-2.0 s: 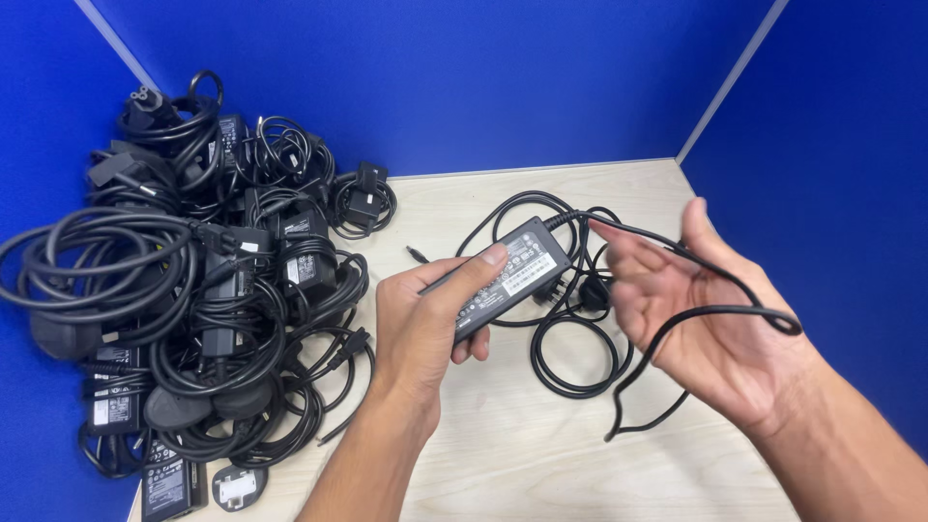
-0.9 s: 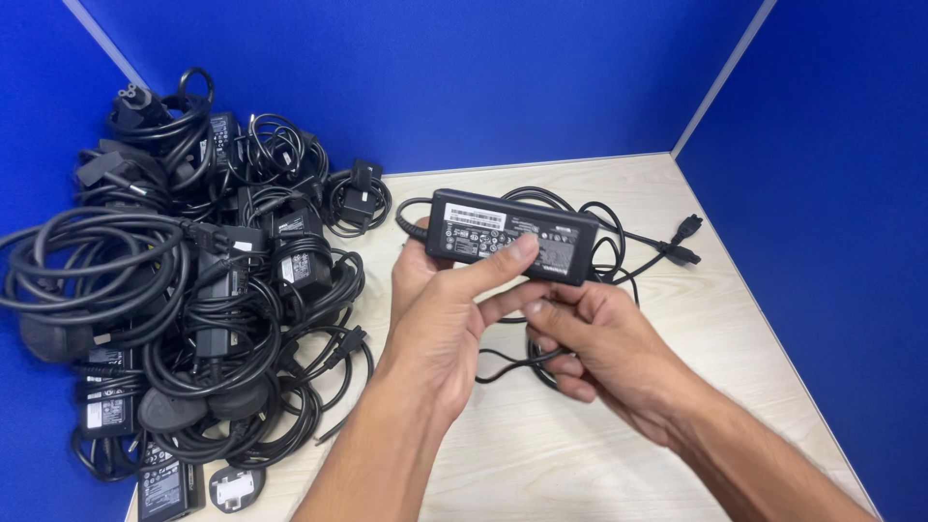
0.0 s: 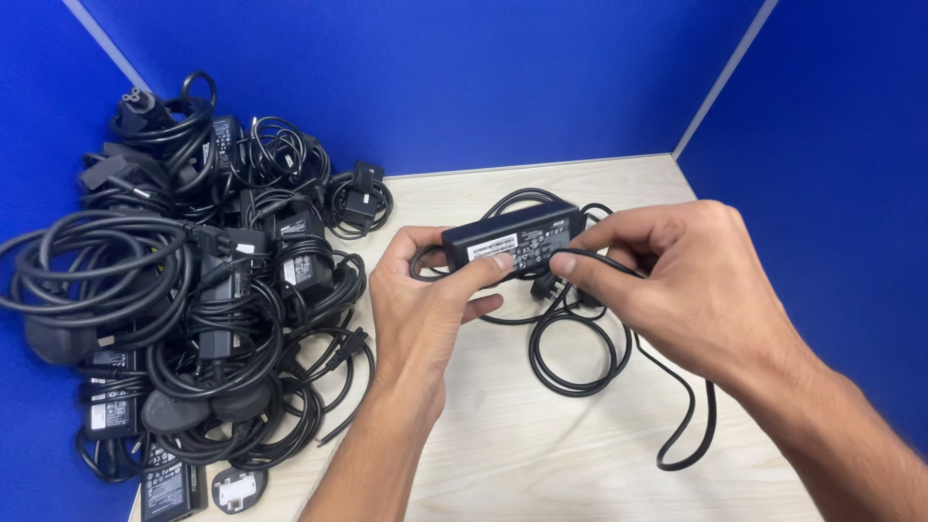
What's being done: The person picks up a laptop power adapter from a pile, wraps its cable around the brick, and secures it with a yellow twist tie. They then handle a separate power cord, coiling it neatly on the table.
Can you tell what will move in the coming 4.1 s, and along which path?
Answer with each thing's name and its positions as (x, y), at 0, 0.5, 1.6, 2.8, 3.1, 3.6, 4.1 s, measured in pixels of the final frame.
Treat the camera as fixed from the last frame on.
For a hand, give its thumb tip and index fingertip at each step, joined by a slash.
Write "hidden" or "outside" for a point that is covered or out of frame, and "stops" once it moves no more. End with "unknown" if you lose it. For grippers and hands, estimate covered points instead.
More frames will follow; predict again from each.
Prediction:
black laptop power adapter with cable: (513, 244) (556, 314) (521, 266) (622, 305) (572, 221) (525, 238) (598, 306)
left hand: (507, 257)/(468, 238) (543, 330)/(530, 300) (493, 248)/(507, 250) (585, 279)/(578, 242) (537, 201)/(545, 176) (515, 221)/(506, 202) (583, 302)/(577, 263)
right hand: (564, 264)/(580, 267) (564, 265)/(572, 258) (530, 354)/(540, 350) (594, 210)/(571, 220) (546, 283)/(543, 302) (579, 314)/(603, 324) (587, 210)/(582, 219)

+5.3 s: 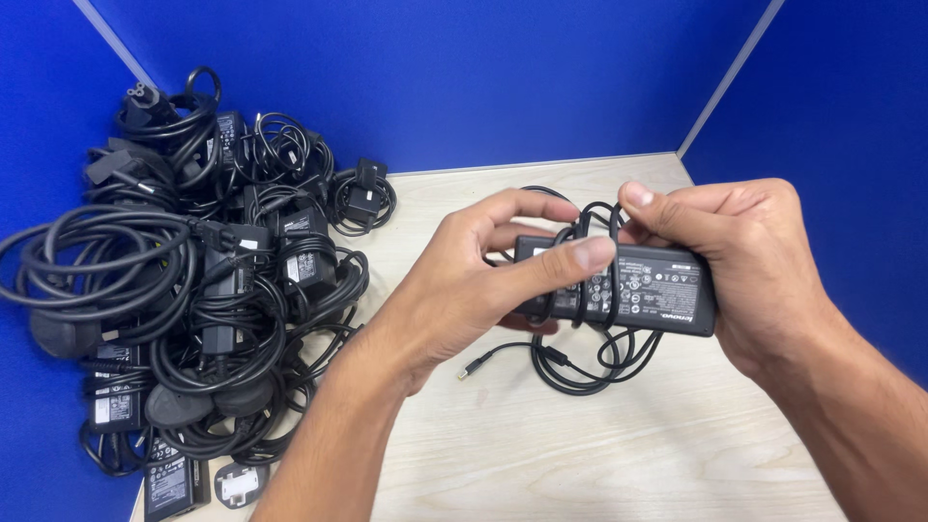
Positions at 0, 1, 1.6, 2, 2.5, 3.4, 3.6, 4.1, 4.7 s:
black laptop power adapter with cable: (615, 286) (616, 282) (632, 284) (651, 281) (638, 288) (621, 304) (613, 309) (636, 310) (631, 327)
left hand: (593, 249)/(569, 218) (634, 282)/(610, 221) (601, 245)/(567, 228) (608, 218)/(601, 254) (606, 225)/(553, 323) (611, 304)/(567, 272) (650, 359)/(595, 293) (646, 371)/(597, 311) (602, 244)/(596, 305)
right hand: (639, 193)/(631, 237) (624, 193)/(625, 236) (613, 204)/(584, 251) (638, 198)/(603, 236) (641, 182)/(643, 195) (623, 195)/(628, 210) (621, 194)/(631, 213) (657, 124)/(687, 150) (661, 137)/(673, 173)

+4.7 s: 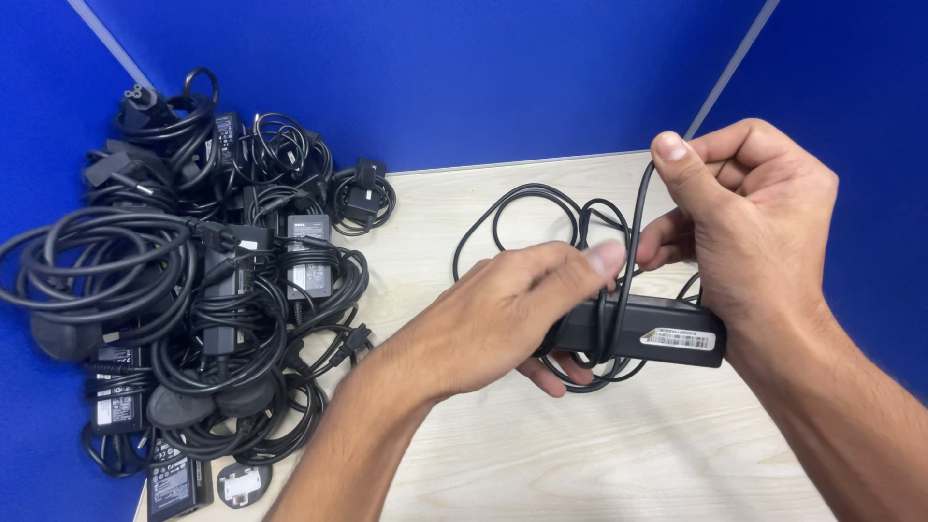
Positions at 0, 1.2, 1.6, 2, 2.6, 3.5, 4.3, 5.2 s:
black laptop power adapter with cable: (632, 328) (625, 252) (560, 262) (596, 313) (605, 261) (502, 269) (593, 214) (596, 235)
left hand: (602, 244)/(597, 305) (651, 291)/(604, 186) (593, 282)/(566, 241) (610, 335)/(588, 260) (636, 292)/(612, 225) (543, 293)/(511, 253) (595, 254)/(566, 196) (540, 233)/(559, 250)
right hand: (663, 136)/(675, 172) (590, 290)/(598, 307) (592, 306)/(623, 335) (598, 217)/(607, 243) (570, 285)/(589, 305) (602, 198)/(600, 255) (568, 236)/(585, 287) (611, 227)/(609, 272)

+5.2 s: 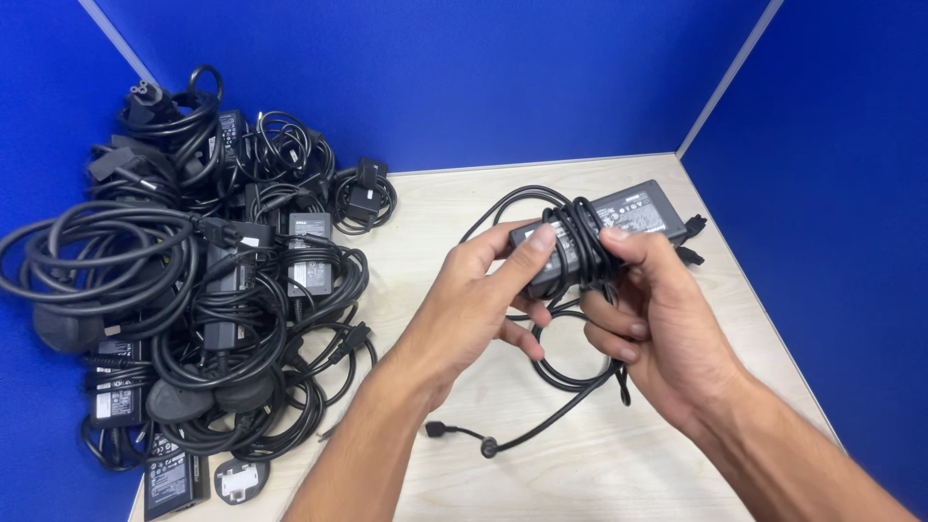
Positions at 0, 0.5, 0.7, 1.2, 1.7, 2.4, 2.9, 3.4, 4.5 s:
black laptop power adapter with cable: (597, 236) (579, 299) (569, 301) (573, 308) (618, 304) (588, 278) (552, 267) (564, 246) (413, 250)
left hand: (543, 234)/(560, 252) (556, 285)/(541, 270) (568, 287)/(539, 257) (577, 304)/(557, 268) (600, 291)/(581, 256) (558, 243)/(563, 248) (564, 238)/(529, 230) (549, 234)/(531, 203) (426, 244)/(404, 214)
right hand: (613, 229)/(609, 274) (576, 310)/(582, 324) (569, 321)/(587, 329) (665, 268)/(579, 258) (609, 239)/(591, 249) (617, 281)/(582, 229) (629, 224)/(553, 234) (612, 255)/(567, 253) (588, 316)/(597, 318)

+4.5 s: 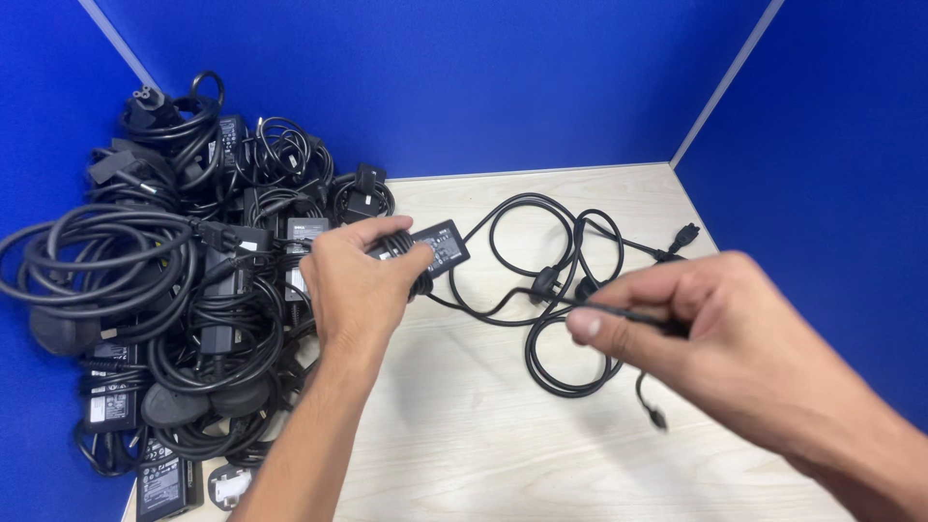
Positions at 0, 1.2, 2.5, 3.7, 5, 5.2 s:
black laptop power adapter with cable: (410, 258) (488, 262) (539, 265) (566, 262) (517, 278) (490, 279)
left hand: (423, 252)/(402, 223) (464, 236)/(475, 226) (491, 229)/(536, 244) (541, 267)/(545, 249) (579, 281)/(491, 237) (538, 282)/(481, 236)
right hand: (583, 324)/(593, 326) (531, 360)/(532, 377) (550, 261)/(545, 325) (585, 270)/(585, 332) (533, 307)/(533, 318) (518, 331)/(534, 322)

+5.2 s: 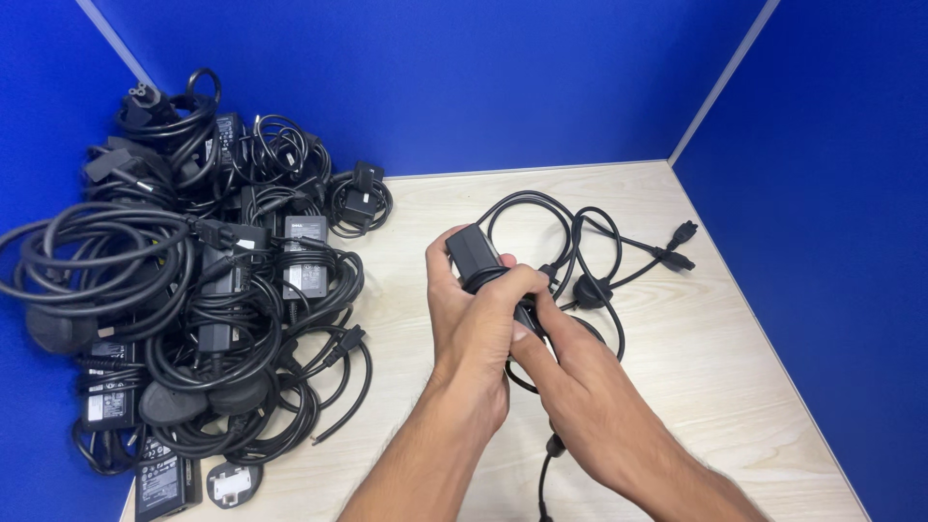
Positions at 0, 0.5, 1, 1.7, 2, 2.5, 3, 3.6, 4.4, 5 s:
black laptop power adapter with cable: (490, 276) (473, 297) (483, 297) (493, 311) (483, 305) (505, 289) (528, 252) (494, 267) (506, 299) (566, 246)
left hand: (538, 278)/(481, 233) (496, 274)/(454, 258) (461, 237)/(489, 241) (468, 241)/(512, 251) (460, 235)/(510, 248) (474, 216)/(527, 252) (565, 241)/(534, 216) (528, 274)/(503, 253) (523, 279)/(512, 283) (571, 283)/(553, 185)
right hand: (518, 328)/(534, 319) (494, 335)/(518, 329) (531, 325)/(528, 273) (562, 299)/(536, 291) (533, 336)/(527, 287) (539, 318)/(540, 281) (564, 295)/(564, 272) (551, 327)/(567, 376) (566, 366)/(584, 385) (658, 237)/(656, 268)

